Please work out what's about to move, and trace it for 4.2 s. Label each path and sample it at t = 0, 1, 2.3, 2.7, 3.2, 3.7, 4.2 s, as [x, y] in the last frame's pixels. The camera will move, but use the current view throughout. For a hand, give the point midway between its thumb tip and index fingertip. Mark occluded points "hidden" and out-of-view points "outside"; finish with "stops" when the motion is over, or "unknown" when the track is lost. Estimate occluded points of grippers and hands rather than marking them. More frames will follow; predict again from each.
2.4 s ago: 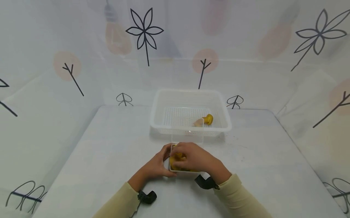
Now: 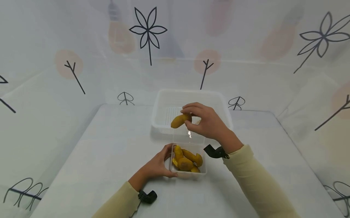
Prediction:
yellow toy mushroom: [182, 120] [192, 96] [194, 105] [194, 111] [195, 117] stops
right hand: [189, 118] [203, 91] [204, 100] [203, 105] [204, 106] [205, 104] [207, 104]

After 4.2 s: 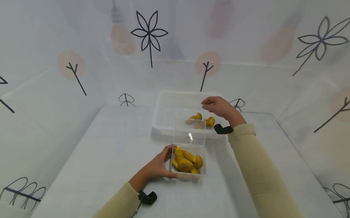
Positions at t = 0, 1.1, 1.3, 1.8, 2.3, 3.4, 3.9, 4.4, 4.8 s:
yellow toy mushroom: [185, 165] [185, 165] [185, 165] [185, 165] [185, 165] [184, 166] [185, 164] [186, 162] [188, 158]
right hand: [207, 106] [207, 130] [205, 139] [193, 157] [188, 165] [187, 170] [187, 169] [190, 165] [192, 159]

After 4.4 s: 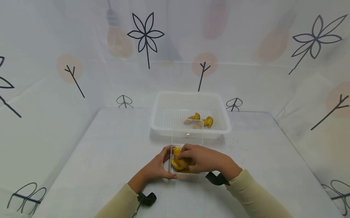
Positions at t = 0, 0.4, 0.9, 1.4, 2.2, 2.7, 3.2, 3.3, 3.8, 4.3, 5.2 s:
yellow toy mushroom: [184, 162] [185, 158] [187, 153] [187, 146] [191, 124] [194, 112] [198, 102] [198, 101] [196, 96] [195, 93] [193, 100]
right hand: [188, 165] [190, 159] [191, 153] [194, 144] [203, 122] [206, 108] [211, 98] [211, 98] [209, 92] [207, 88] [204, 96]

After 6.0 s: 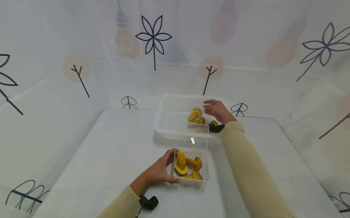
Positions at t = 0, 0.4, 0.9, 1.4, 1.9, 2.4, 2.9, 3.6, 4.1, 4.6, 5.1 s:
right hand: [209, 104] [210, 105] [209, 110] [212, 120] [211, 129] [202, 143] [193, 154] [190, 159] [186, 164] [185, 161] [183, 161]

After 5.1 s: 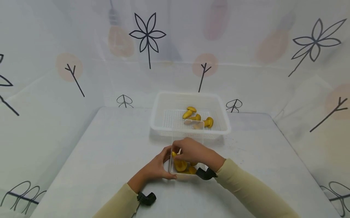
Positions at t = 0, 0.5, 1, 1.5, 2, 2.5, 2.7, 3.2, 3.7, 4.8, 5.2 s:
yellow toy mushroom: [179, 162] [180, 161] [183, 159] [186, 152] [191, 139] [199, 125] [204, 117] [215, 109] [216, 112] [212, 123] [213, 125]
right hand: [179, 157] [181, 158] [186, 153] [193, 144] [199, 132] [210, 116] [216, 108] [227, 102] [228, 107] [220, 117] [220, 117]

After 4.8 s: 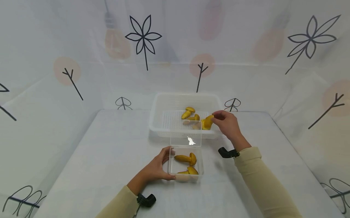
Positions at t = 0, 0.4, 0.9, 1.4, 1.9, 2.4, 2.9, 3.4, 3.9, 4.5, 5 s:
yellow toy mushroom: [187, 159] [187, 159] [187, 159] [187, 159] [187, 159] [187, 159] [187, 159] [187, 159] [182, 160] [182, 165] [180, 163]
right hand: [218, 117] [218, 117] [217, 118] [210, 123] [200, 133] [190, 143] [184, 150] [184, 157] [185, 165] [188, 171] [188, 168]

